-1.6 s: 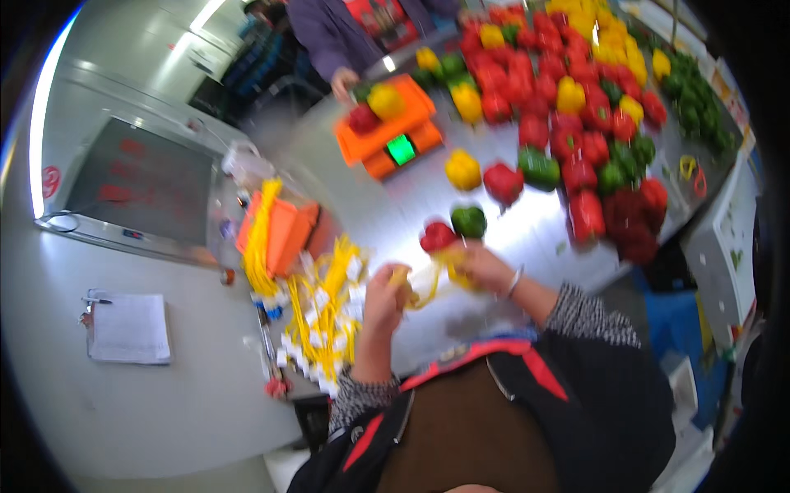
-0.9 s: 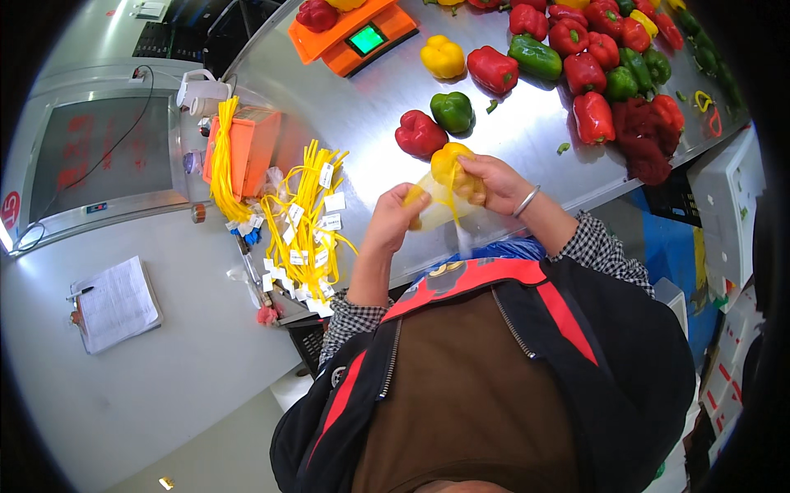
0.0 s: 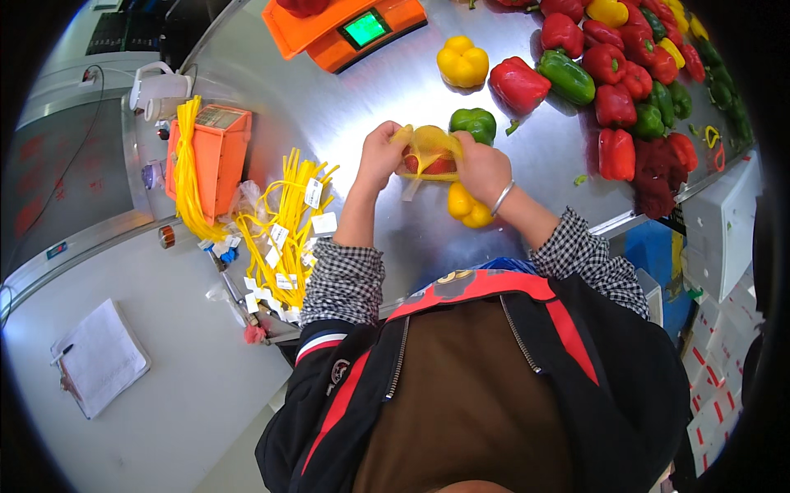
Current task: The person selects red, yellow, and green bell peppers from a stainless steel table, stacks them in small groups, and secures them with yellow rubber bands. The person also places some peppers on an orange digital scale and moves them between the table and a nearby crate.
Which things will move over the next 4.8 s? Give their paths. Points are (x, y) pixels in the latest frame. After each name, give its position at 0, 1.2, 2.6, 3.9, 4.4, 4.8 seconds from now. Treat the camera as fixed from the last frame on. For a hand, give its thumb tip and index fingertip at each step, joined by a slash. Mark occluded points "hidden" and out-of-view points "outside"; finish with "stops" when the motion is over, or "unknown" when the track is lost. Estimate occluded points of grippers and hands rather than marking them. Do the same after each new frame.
yellow mesh bag with tag: (430, 148) (477, 199) (445, 142) (435, 321) (506, 189) (519, 181)
red bell pepper: (428, 160) (477, 202) (445, 142) hidden (451, 216) (436, 211)
yellow bell pepper: (469, 206) hidden (470, 105) (468, 388) (495, 222) (508, 192)
green bell pepper: (473, 126) (473, 126) hidden (428, 348) (538, 181) (548, 183)
left hand: (410, 128)/(407, 137) (439, 177)/(442, 187) (423, 107)/(445, 104) (403, 274)/(402, 229) (509, 167)/(497, 105) (500, 218)/(487, 154)
right hand: (458, 154)/(458, 140) (500, 174)/(486, 174) (478, 115)/(469, 123) (467, 287)/(437, 306) (557, 128)/(534, 125) (573, 157)/(555, 147)

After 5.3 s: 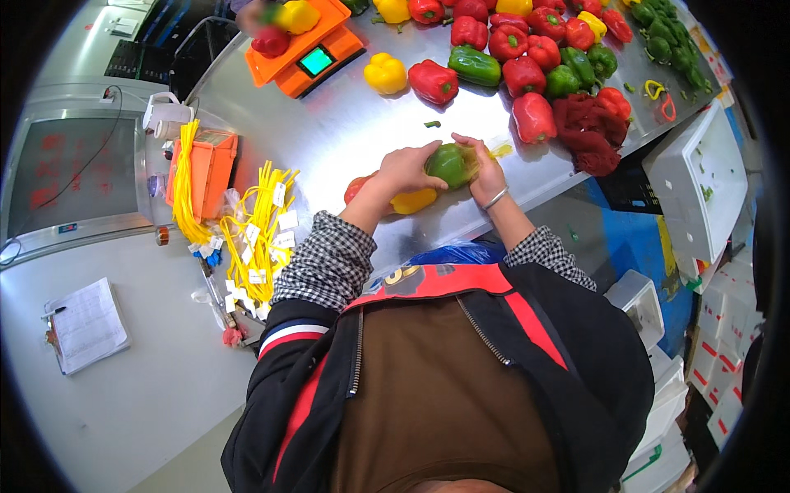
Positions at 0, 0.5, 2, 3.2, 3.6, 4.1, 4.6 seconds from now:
yellow mesh bag with tag: (426, 185) (358, 189) (339, 226) (320, 221) (311, 233) (300, 248) (314, 229)
yellow bell pepper: (413, 198) (360, 209) (357, 232) (342, 226) (333, 236) (326, 250) (331, 239)
green bell pepper: (449, 165) (350, 186) (322, 235) (314, 218) (299, 235) (294, 251) (298, 237)
left hand: (445, 190)/(438, 142) (388, 221)/(327, 179) (292, 216)/(316, 228) (287, 224)/(296, 211) (274, 222)/(268, 211) (276, 243)/(278, 243) (292, 216)/(293, 219)
right hand: (479, 140)/(459, 141) (333, 128)/(357, 165) (311, 209)/(312, 202) (280, 210)/(291, 201) (276, 226)/(277, 217) (284, 239)/(265, 241) (298, 217)/(283, 214)

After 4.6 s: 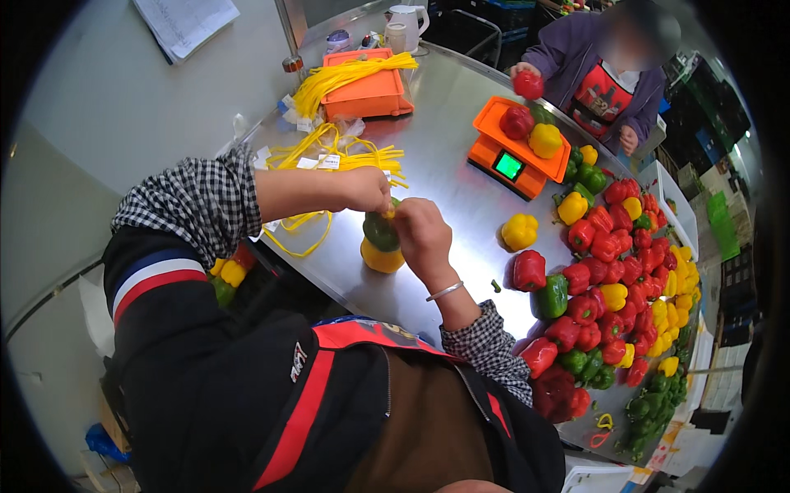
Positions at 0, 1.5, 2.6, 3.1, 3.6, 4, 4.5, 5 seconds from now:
yellow mesh bag with tag: (384, 237) (195, 316) (252, 290) hidden hidden hidden hidden hidden
red bell pepper: hidden (217, 327) (271, 269) hidden hidden hidden hidden hidden
yellow bell pepper: (381, 255) (196, 314) (253, 290) hidden hidden hidden hidden hidden
green bell pepper: (381, 230) (172, 309) (237, 306) hidden hidden hidden hidden hidden
left hand: (388, 212)/(384, 213) (189, 308)/(180, 308) (247, 301)/(254, 306) (346, 217)/(389, 199) (498, 252)/(533, 219) (498, 255)/(530, 229) (439, 209)/(437, 203) (367, 151)/(358, 154)
right hand: (395, 221)/(398, 209) (375, 248)/(378, 252) (374, 258)/(376, 259) (440, 268)/(436, 238) (506, 268)/(534, 250) (510, 274)/(533, 256) (496, 253)/(508, 236) (441, 282)/(445, 268)

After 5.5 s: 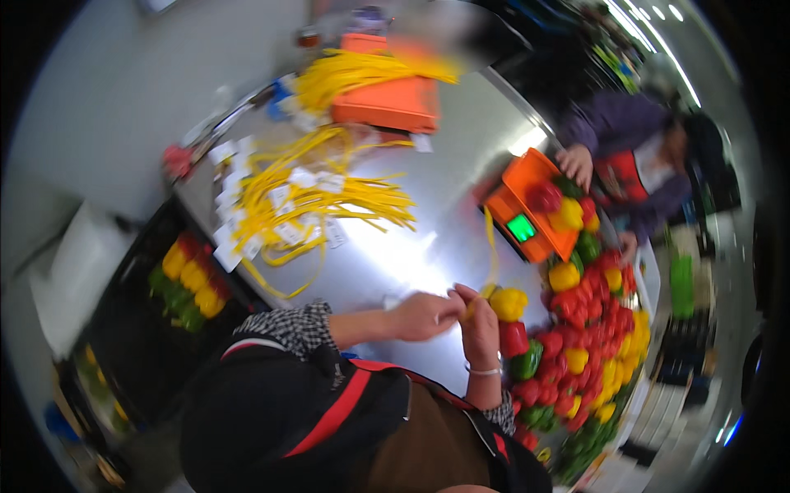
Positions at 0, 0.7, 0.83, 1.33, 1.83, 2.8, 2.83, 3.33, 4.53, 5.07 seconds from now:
yellow mesh bag with tag: (490, 265) (444, 348) (442, 357) (438, 345) (457, 326) (515, 273) (515, 273) (519, 268) (497, 307) (492, 319)
left hand: (455, 321)/(457, 316) (384, 329)/(390, 320) (404, 347)/(425, 326) (435, 342)/(442, 334) (446, 311)/(446, 309) (537, 208)/(539, 203) (538, 208)/(540, 203) (536, 209)/(536, 207) (464, 143)/(472, 151) (357, 153)/(356, 156)
right hand: (475, 298)/(464, 285) (516, 358)/(494, 347) (470, 349)/(455, 342) (456, 344)/(455, 336) (483, 321)/(485, 315) (562, 208)/(574, 209) (562, 208)/(574, 209) (563, 210)/(576, 211) (503, 324)/(489, 319) (512, 340)/(491, 338)

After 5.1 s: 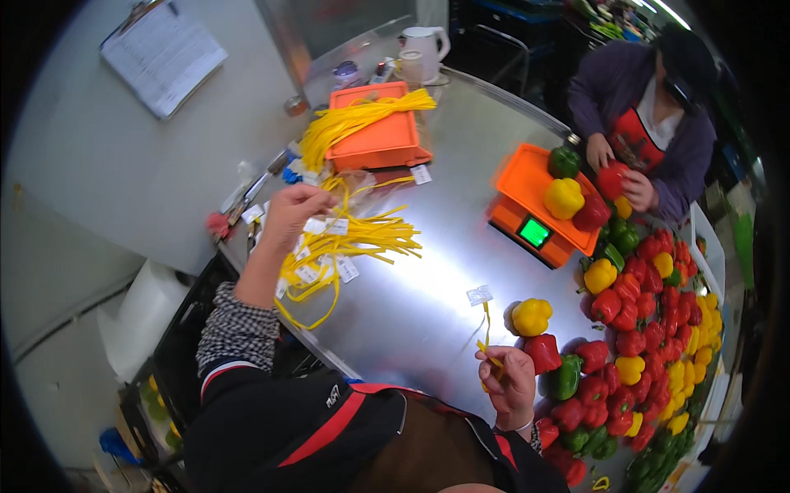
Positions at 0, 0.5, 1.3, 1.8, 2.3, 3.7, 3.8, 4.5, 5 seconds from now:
yellow mesh bag with tag: (486, 333) (409, 371) (409, 357) (428, 356) (456, 372) (509, 367) (501, 375) (511, 352) (506, 348)
left hand: (325, 195)/(329, 198) (257, 404)/(258, 389) (265, 171)/(275, 168) (412, 321)/(427, 304) (461, 356)/(470, 346) (521, 333)/(521, 332) (522, 349)/(523, 341) (513, 345)/(524, 338) (496, 339)/(509, 332)
right hand: (512, 354)/(488, 353) (447, 340)/(425, 342) (439, 327)/(424, 328) (429, 329)/(428, 311) (449, 365)/(467, 353) (513, 383)/(517, 374) (514, 376)/(514, 370) (514, 353)/(516, 349) (533, 341)/(526, 335)

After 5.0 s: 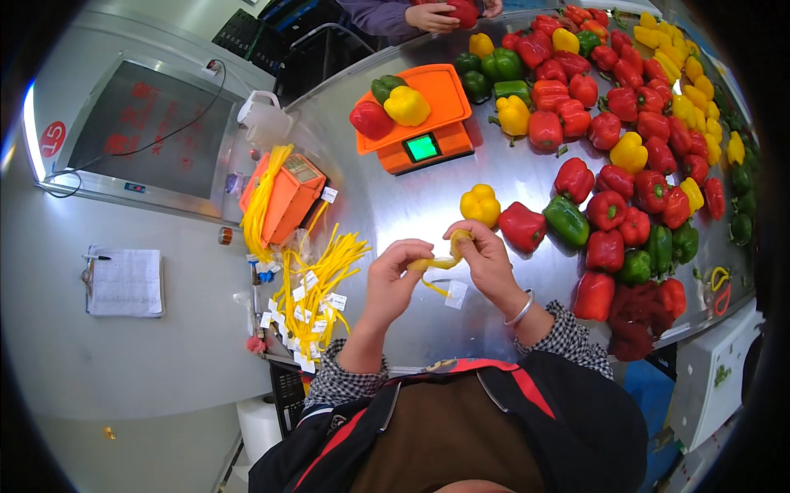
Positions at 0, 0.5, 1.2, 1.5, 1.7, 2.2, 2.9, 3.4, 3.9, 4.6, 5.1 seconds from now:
yellow bell pepper: (480, 206) (480, 206) (473, 201) (453, 112) (445, 110) (526, 166) stops
red bell pepper: (521, 227) (521, 227) (521, 227) (521, 227) (521, 227) (521, 227) (476, 148) (444, 84) stops
yellow mesh bag with tag: (438, 263) (422, 253) (411, 261) (421, 289) (427, 292) (386, 279) (399, 293) (412, 288) (410, 288) (422, 256) (448, 270)
red bell pepper: (370, 120) (370, 120) (370, 120) (370, 120) (370, 120) (370, 120) (370, 120) (370, 120) (366, 167) (526, 220) (526, 220)
left hand: (425, 263)/(426, 250) (402, 236)/(395, 230) (405, 241)/(402, 244) (412, 273)/(408, 276) (416, 279)/(413, 279) (378, 257)/(382, 253) (392, 280)/(391, 274) (405, 274)/(403, 271) (407, 272)/(406, 268) (418, 248)/(414, 246) (411, 251)/(411, 250)
right hand: (455, 236)/(446, 237) (451, 225)/(446, 225) (463, 225)/(458, 193) (453, 125)/(450, 94) (448, 131)/(442, 98) (665, 95)/(648, 67) (476, 170)/(477, 134) (429, 85)/(437, 51) (380, 185)/(361, 164) (429, 243)/(427, 236) (473, 243)/(480, 243)

